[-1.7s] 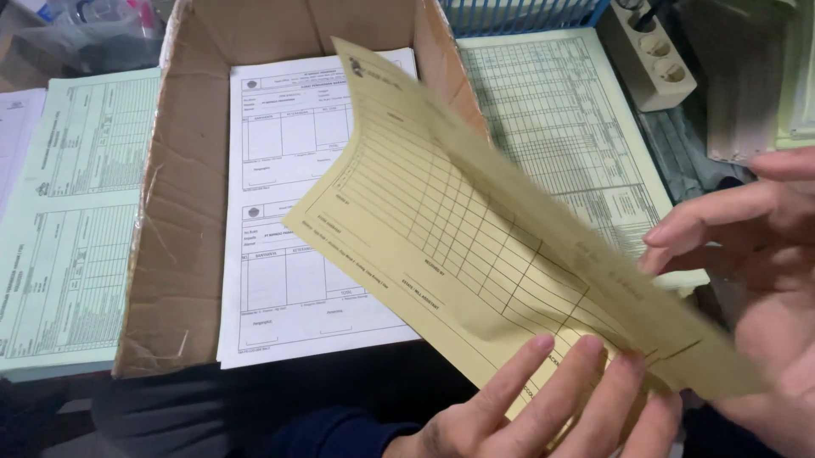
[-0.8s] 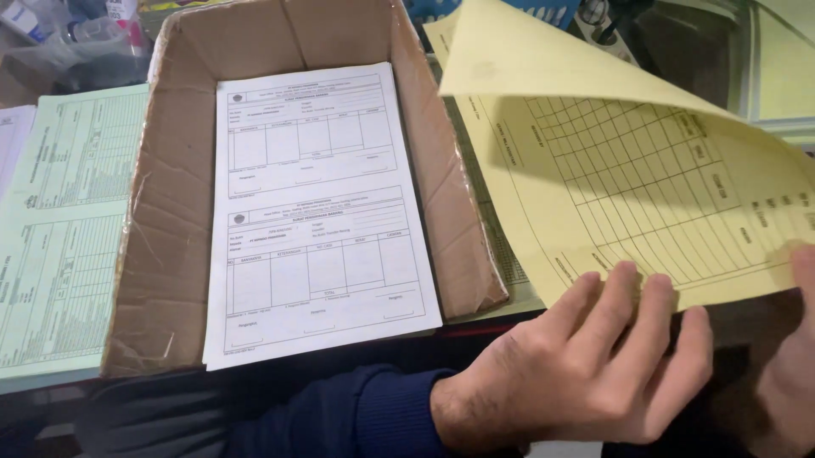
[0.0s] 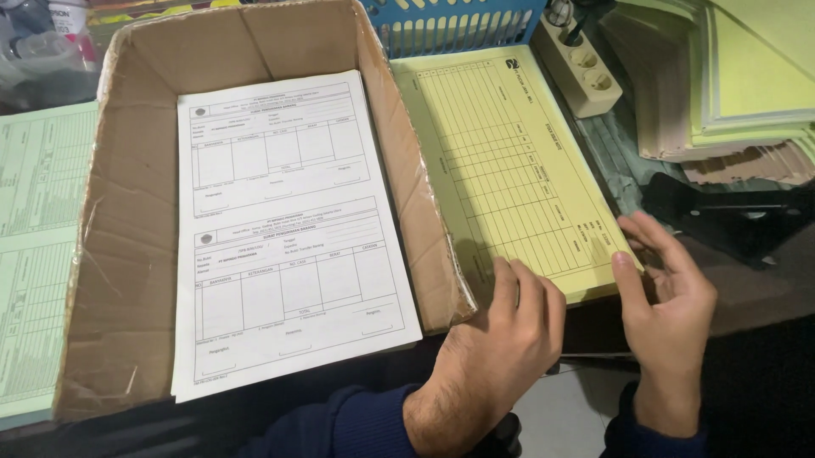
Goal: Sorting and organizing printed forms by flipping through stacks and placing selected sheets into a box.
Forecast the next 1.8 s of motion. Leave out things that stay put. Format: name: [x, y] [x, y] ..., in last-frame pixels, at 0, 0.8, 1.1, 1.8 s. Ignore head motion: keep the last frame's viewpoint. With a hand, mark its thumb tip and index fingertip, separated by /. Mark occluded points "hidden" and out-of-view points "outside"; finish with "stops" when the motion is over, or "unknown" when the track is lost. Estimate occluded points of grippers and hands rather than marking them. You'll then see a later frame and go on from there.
left hand: [517, 295]/[526, 280] [513, 305]/[529, 286] [521, 309]/[529, 288] [515, 312]/[520, 296]
right hand: [620, 254]/[636, 215] [622, 119]/[592, 100] [564, 53]/[539, 57] [470, 83]/[439, 57]

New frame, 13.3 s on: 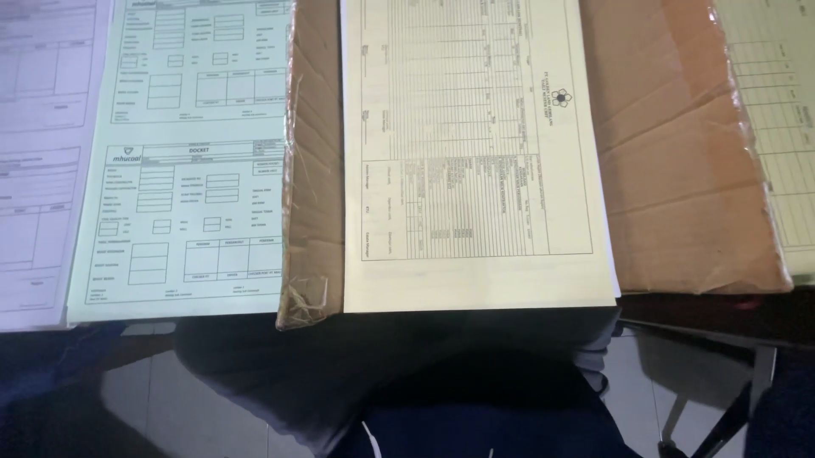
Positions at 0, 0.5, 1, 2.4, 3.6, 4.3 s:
pale yellow form with flower logo: [471, 134] [471, 134] [457, 137] outside [785, 99] [785, 99]
white four-part form: hidden hidden hidden [483, 126] [483, 126] [456, 155]

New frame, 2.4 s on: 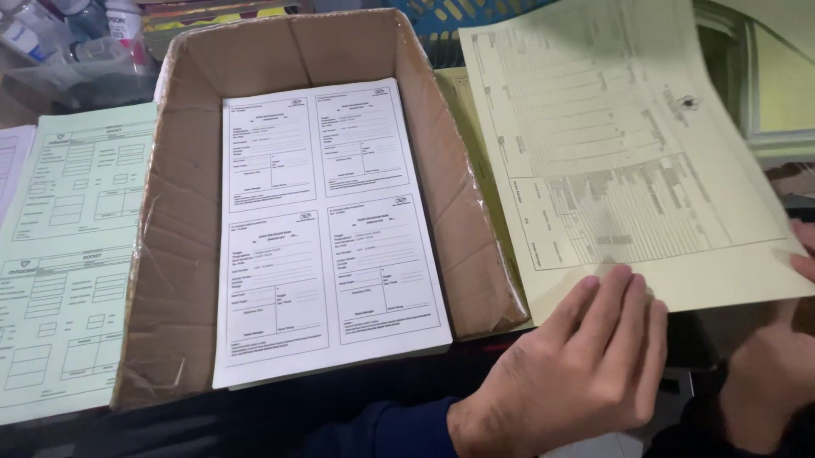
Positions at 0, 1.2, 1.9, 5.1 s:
pale yellow form with flower logo: [618, 159] [538, 185] stops
white four-part form: [325, 223] [325, 223] [293, 250] outside
left hand: [650, 326]/[650, 306] [496, 429]/[503, 379] [281, 384]/[281, 395] [257, 412]/[242, 405]
right hand: [770, 267]/[786, 275] [597, 86]/[576, 74] [427, 345]/[413, 275] unknown

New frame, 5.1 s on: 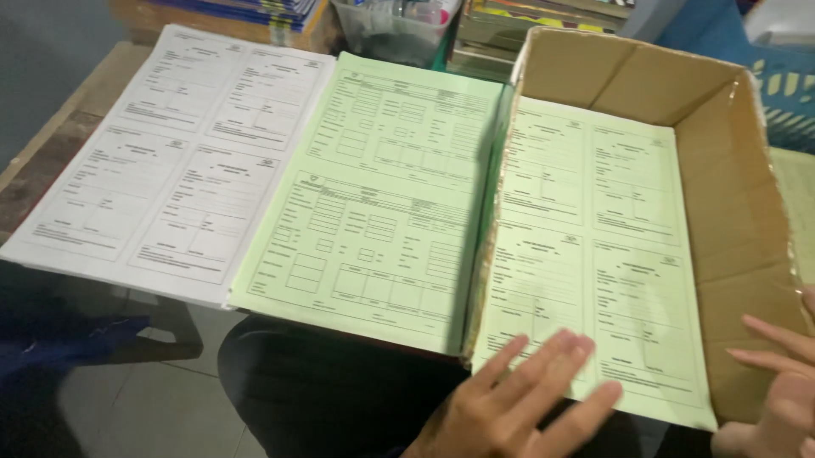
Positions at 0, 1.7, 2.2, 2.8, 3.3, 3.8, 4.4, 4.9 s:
green four-part form: [592, 248] [659, 313] [325, 218] [356, 190] [376, 189] [387, 186] stops
smudged yellow form with flower logo: hidden [577, 253] [577, 253] [577, 253] [577, 253] [577, 253] [630, 280] outside
left hand: [600, 408]/[612, 399] outside/[654, 420] [248, 364]/[286, 339] [346, 350]/[352, 303] [361, 323]/[364, 293] [537, 424]/[555, 416] [657, 456]/[649, 416] outside

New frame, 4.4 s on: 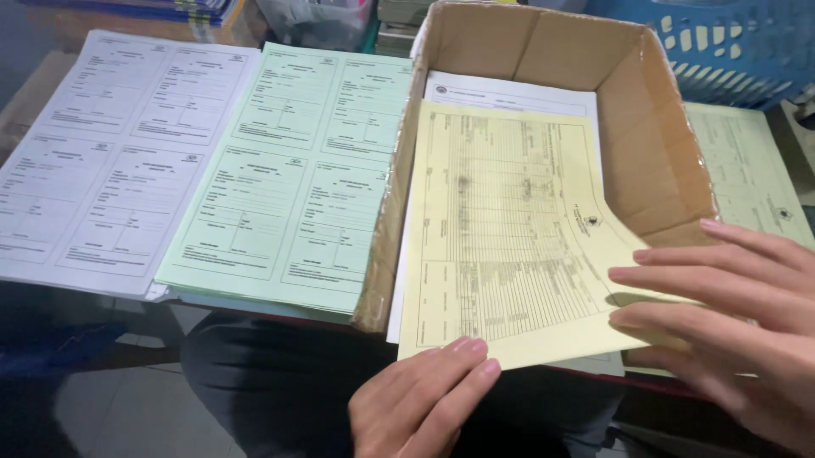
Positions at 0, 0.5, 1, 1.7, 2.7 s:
smudged yellow form with flower logo: [522, 242] [803, 239] outside [765, 252] [750, 261]
left hand: [491, 397]/[500, 364] outside outside [779, 409]/[783, 384] [768, 403]/[764, 384]

